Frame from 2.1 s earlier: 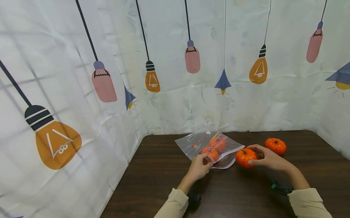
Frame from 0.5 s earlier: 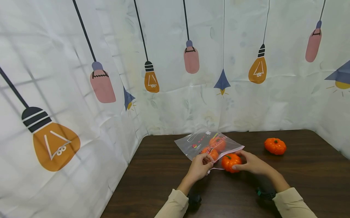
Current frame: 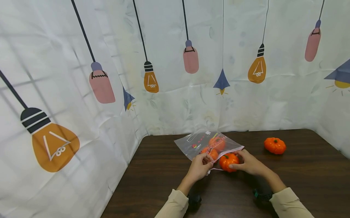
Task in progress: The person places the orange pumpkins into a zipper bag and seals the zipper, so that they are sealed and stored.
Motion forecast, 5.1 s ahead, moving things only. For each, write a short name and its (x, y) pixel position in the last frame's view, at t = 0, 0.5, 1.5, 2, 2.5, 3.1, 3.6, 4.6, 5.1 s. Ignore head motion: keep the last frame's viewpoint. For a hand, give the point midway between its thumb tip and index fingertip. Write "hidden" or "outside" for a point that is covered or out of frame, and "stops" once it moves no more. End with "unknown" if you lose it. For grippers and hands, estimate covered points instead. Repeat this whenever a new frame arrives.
small orange pumpkin: (229, 162) (226, 161) (220, 159) (216, 158) (212, 157) stops
right hand: (227, 162) (227, 163) (224, 163) (219, 164) (216, 167) (218, 165) (230, 156) (273, 142) (273, 144)

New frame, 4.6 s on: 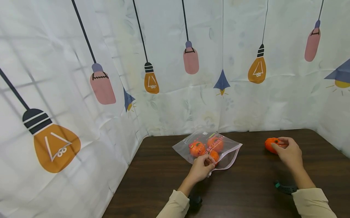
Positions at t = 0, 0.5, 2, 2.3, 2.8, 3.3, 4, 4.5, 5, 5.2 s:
small orange pumpkin: (275, 145) (275, 146) (270, 151) (269, 151) (264, 150) (256, 147) (247, 152) (241, 156) (236, 159) (234, 159)
right hand: (274, 142) (273, 145) (268, 151) (266, 152) (261, 151) (255, 149) (245, 153) (239, 157) (234, 160) (232, 161)

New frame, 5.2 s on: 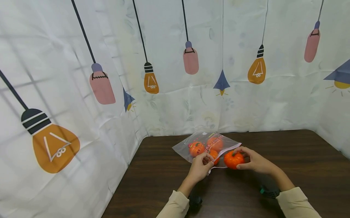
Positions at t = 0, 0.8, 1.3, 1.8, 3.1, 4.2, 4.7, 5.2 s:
small orange pumpkin: (234, 159) (231, 160) (230, 157) (230, 156) (220, 148) stops
left hand: (209, 164) (210, 165) (210, 166) (211, 166) (212, 166) (213, 169) (216, 169) (220, 172)
right hand: (232, 161) (229, 160) (229, 159) (231, 160) (223, 161) (227, 158) (227, 152) (228, 152)

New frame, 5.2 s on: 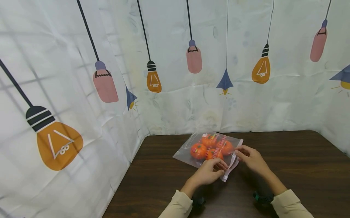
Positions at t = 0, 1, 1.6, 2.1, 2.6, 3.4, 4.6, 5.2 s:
right hand: (231, 152) (234, 157) (236, 155) (234, 160) (228, 173) (226, 170) stops

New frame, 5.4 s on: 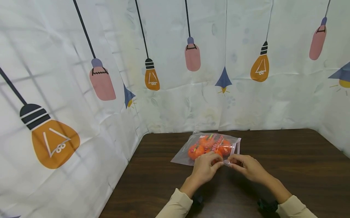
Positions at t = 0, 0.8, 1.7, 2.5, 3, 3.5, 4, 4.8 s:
clear zipper bag: (208, 148) (209, 149) (211, 148) (213, 149) (215, 149) (216, 148) (218, 148) (220, 147)
small orange pumpkin: (224, 147) (225, 148) (227, 149) (230, 149) (231, 150) (233, 150) (236, 151) (238, 151)
left hand: (219, 164) (217, 163) (215, 161) (213, 160) (211, 159) (210, 157) (209, 157) (207, 155)
right hand: (225, 166) (229, 164) (234, 164) (237, 163) (238, 162) (240, 161) (244, 160) (252, 158)

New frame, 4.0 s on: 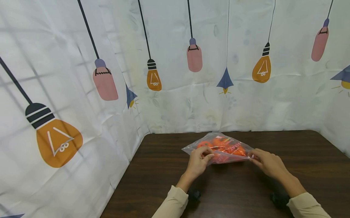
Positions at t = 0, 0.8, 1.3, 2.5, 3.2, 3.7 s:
left hand: (210, 157) (209, 155) (207, 153) (214, 159) (220, 171) (221, 173)
right hand: (246, 161) (253, 159) (258, 158) (247, 156) (242, 156) (240, 160)

